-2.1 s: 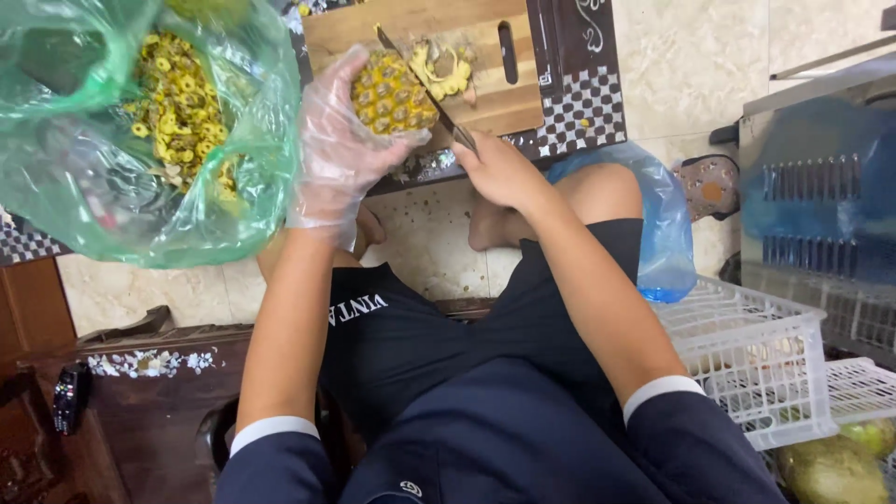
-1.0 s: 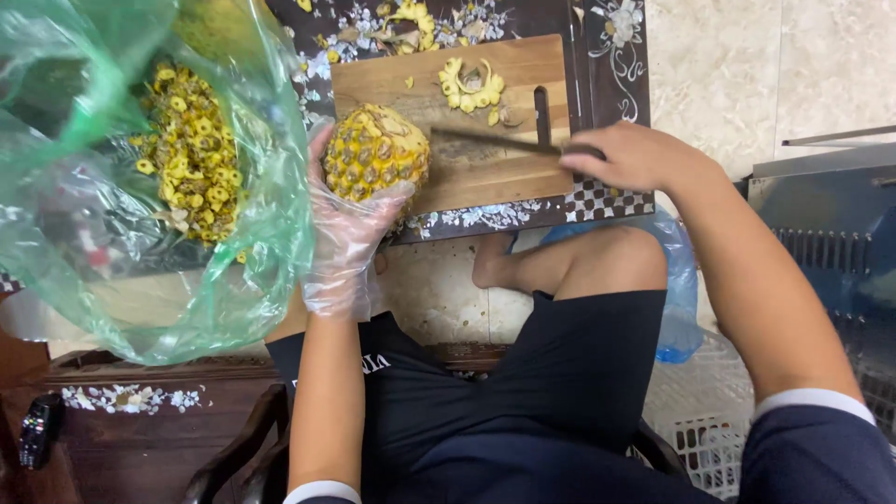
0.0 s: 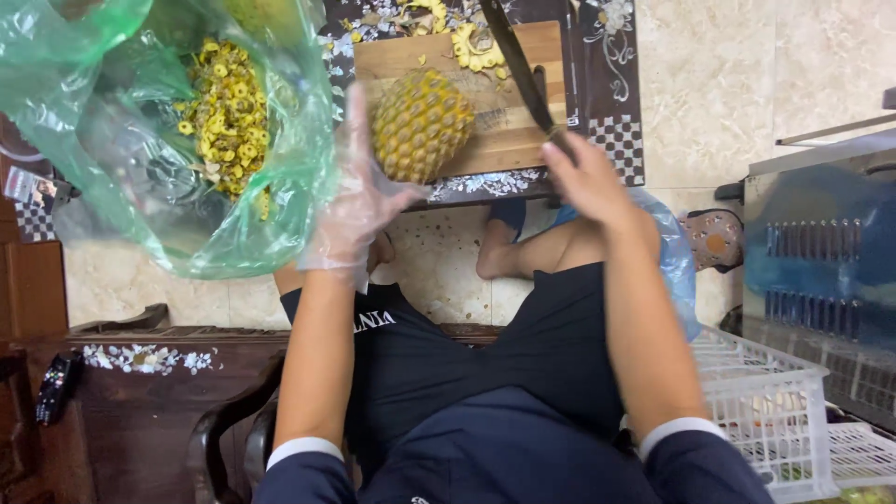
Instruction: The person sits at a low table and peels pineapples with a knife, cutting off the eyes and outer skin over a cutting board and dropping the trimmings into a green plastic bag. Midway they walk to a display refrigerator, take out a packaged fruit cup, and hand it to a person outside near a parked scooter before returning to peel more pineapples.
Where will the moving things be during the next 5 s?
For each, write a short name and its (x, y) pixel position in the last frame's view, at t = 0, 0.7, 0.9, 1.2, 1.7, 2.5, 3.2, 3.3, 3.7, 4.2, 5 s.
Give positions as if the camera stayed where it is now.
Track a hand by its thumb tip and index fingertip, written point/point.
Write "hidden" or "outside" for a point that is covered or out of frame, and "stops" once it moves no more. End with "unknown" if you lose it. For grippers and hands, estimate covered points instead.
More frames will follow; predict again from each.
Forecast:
pineapple with trimmed ends: (420, 125) (445, 111) (437, 110) (416, 72) (406, 104) (444, 113) (451, 102) (451, 108) (437, 92) (444, 94) (429, 117)
long kitchen knife: (522, 73) (502, 113) (493, 111) (499, 108) (504, 113) (475, 126) (475, 95) (473, 94) (461, 101) (485, 134) (450, 101)
left hand: (438, 197)/(361, 89) (477, 163)/(426, 39) (470, 135)/(431, 13) (452, 121)/(379, 8) (444, 145)/(344, 79) (484, 163)/(417, 56) (493, 141)/(421, 52) (493, 141)/(424, 48) (484, 133)/(407, 39) (483, 135)/(407, 38) (459, 161)/(394, 73)
right hand: (545, 152)/(544, 155) (508, 183)/(497, 190) (503, 179)/(493, 187) (503, 177)/(492, 188) (507, 175)/(494, 184) (495, 213)/(507, 205) (503, 187)/(518, 180) (498, 178)/(518, 175) (495, 181)/(509, 173) (520, 203)/(534, 196) (488, 178)/(498, 167)

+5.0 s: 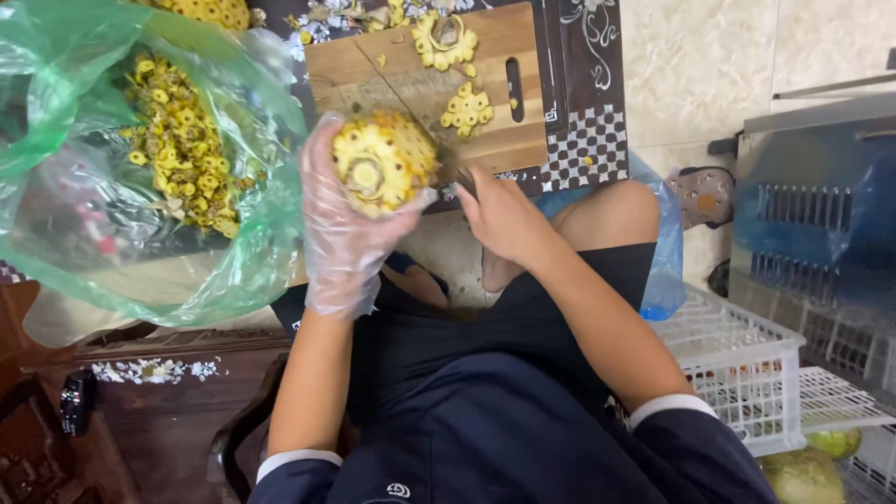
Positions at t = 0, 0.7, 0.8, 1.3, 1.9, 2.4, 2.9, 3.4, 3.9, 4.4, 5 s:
pineapple with trimmed ends: (385, 161) (355, 156) (347, 156) (351, 145) (371, 146) (343, 165) (356, 158) (369, 159) (363, 160) (344, 160) (345, 159)
long kitchen knife: (413, 115) (426, 126) (442, 121) (381, 136) (374, 114) (370, 149) (372, 126) (380, 125) (386, 135) (438, 117) (434, 122)
left hand: (424, 200)/(340, 123) (380, 189)/(305, 123) (359, 187)/(284, 113) (391, 185)/(307, 92) (410, 180)/(350, 97) (376, 188)/(303, 122) (391, 185)/(323, 119) (401, 186)/(340, 117) (385, 187)/(324, 127) (366, 188)/(298, 134) (370, 187)/(288, 127)
right hand: (460, 196)/(470, 180) (468, 192)/(476, 180) (475, 189)/(487, 186) (440, 216)/(447, 197) (441, 203)/(456, 185) (438, 218)/(448, 198) (427, 193)/(439, 179) (426, 190)/(431, 168) (415, 184)/(421, 170) (459, 176)/(448, 194) (459, 183)/(444, 203)

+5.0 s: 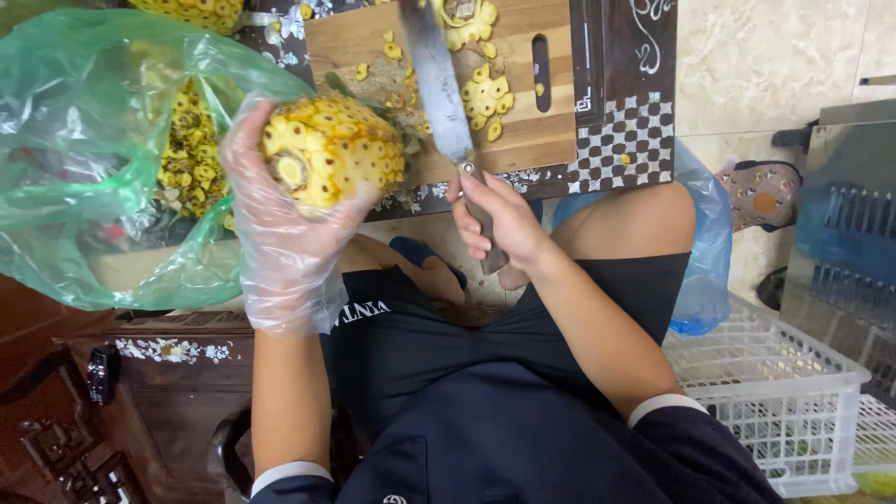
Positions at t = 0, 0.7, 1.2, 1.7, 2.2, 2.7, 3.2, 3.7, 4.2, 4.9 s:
pineapple with trimmed ends: (330, 151) (346, 154) (341, 142) (340, 146) (338, 148) (344, 148) (343, 129) stops
long kitchen knife: (444, 105) (353, 109) (367, 102) (359, 100) (351, 98) (374, 108) (419, 91) (439, 98) (384, 113) (378, 122)
left hand: (361, 183)/(262, 113) (393, 192)/(293, 115) (392, 178)/(295, 100) (374, 185)/(281, 110) (382, 189)/(288, 110) (383, 186)/(283, 107) (379, 173)/(281, 84) (385, 212)/(327, 68) (403, 158)/(313, 82) (397, 158)/(309, 79)
right hand: (470, 176)/(452, 199) (418, 216)/(433, 195) (433, 186)/(449, 156) (448, 196)/(465, 167) (417, 196)/(434, 175) (434, 196)/(446, 176) (459, 177)/(472, 172) (473, 198)/(478, 202) (445, 207)/(457, 189) (453, 220)/(468, 195)

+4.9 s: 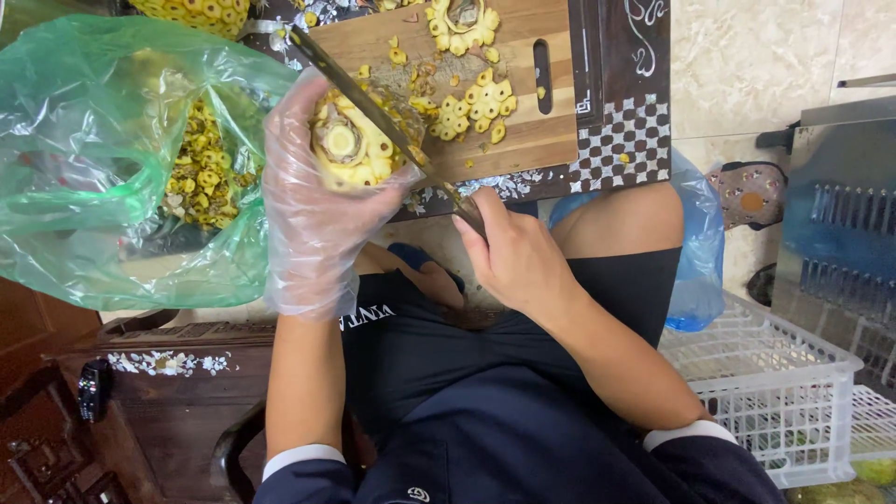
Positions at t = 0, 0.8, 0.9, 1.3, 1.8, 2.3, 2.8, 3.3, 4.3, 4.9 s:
pineapple with trimmed ends: (361, 139) (352, 138) (351, 138) (347, 150) (358, 149) (348, 151) (350, 152) (363, 151) (352, 148) (394, 167)
long kitchen knife: (385, 129) (377, 106) (380, 115) (384, 129) (377, 102) (400, 123) (465, 111) (466, 201) (394, 127) (402, 110)
left hand: (406, 163)/(324, 87) (402, 162)/(317, 99) (402, 162)/(311, 97) (393, 173)/(303, 103) (395, 180)/(307, 117) (384, 174)/(300, 108) (385, 210)/(298, 111) (399, 196)/(320, 103) (402, 174)/(315, 100) (442, 196)/(352, 120)
right hand: (459, 223)/(473, 199) (446, 203)/(460, 175) (455, 205)/(468, 182) (452, 206)/(458, 184) (432, 181)/(445, 160) (448, 182)/(450, 167) (500, 196)/(503, 206) (466, 220)/(475, 209) (455, 204)/(472, 182) (456, 178)/(472, 162)

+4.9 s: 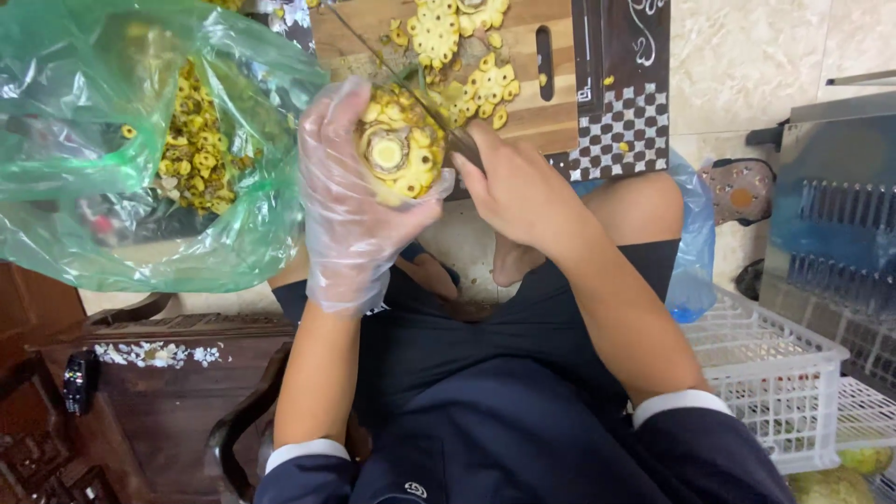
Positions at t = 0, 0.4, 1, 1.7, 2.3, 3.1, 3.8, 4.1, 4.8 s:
pineapple with trimmed ends: (400, 141) (374, 129) (377, 130) (380, 119) (395, 135) (372, 128) (381, 132) (378, 131) (401, 121)
long kitchen knife: (406, 87) (396, 83) (384, 69) (435, 99) (379, 71) (375, 78) (420, 103) (441, 73) (464, 82)
left hand: (447, 173)/(359, 90) (407, 174)/(334, 88) (420, 179)/(329, 97) (409, 185)/(346, 65) (440, 163)/(359, 74) (419, 158)/(333, 78) (425, 162)/(344, 79) (418, 203)/(341, 77) (443, 176)/(350, 54)
right hand: (460, 157)/(476, 142) (454, 160)/(464, 140) (450, 142)/(460, 128) (486, 184)/(489, 188) (457, 167)/(470, 143) (446, 147)/(456, 126) (453, 141)/(455, 128) (489, 155)/(497, 153) (509, 175)/(518, 173)

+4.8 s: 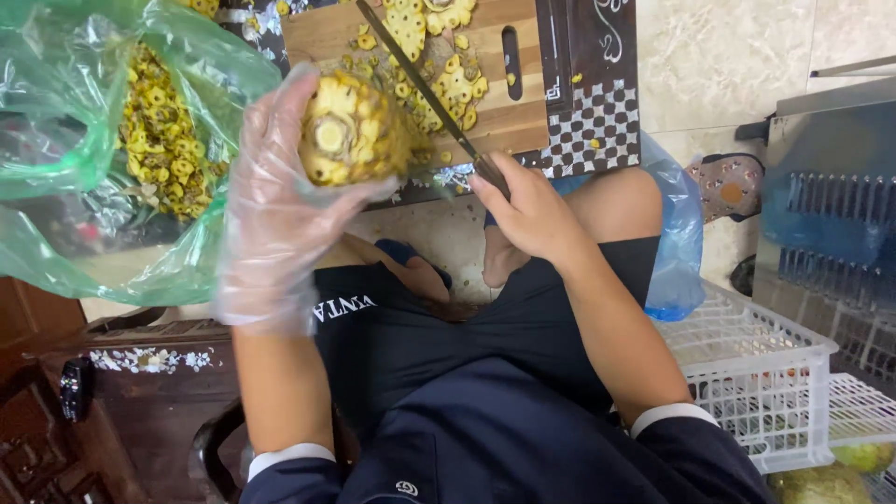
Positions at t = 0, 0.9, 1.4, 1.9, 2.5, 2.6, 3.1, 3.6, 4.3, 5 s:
pineapple with trimmed ends: (353, 130) (349, 139) (373, 142) (331, 144) (337, 146) (342, 139) (340, 142) (347, 141) (340, 144) (334, 140)
long kitchen knife: (427, 92) (365, 105) (401, 105) (380, 129) (386, 123) (381, 101) (408, 126) (367, 112) (369, 109) (412, 100)
left hand: (399, 182)/(298, 68) (402, 169)/(314, 97) (429, 170)/(337, 98) (364, 158)/(281, 99) (355, 167)/(278, 109) (372, 165)/(289, 110) (371, 167)/(282, 102) (394, 175)/(300, 99) (372, 170)/(292, 107) (351, 191)/(282, 90)
right hand: (474, 181)/(485, 179) (427, 198)/(440, 179) (442, 177)/(456, 160) (445, 202)/(458, 178) (431, 189)/(436, 171) (423, 176)/(428, 158) (435, 166)/(444, 151) (431, 215)/(443, 189) (424, 189)/(435, 168) (450, 184)/(460, 175)

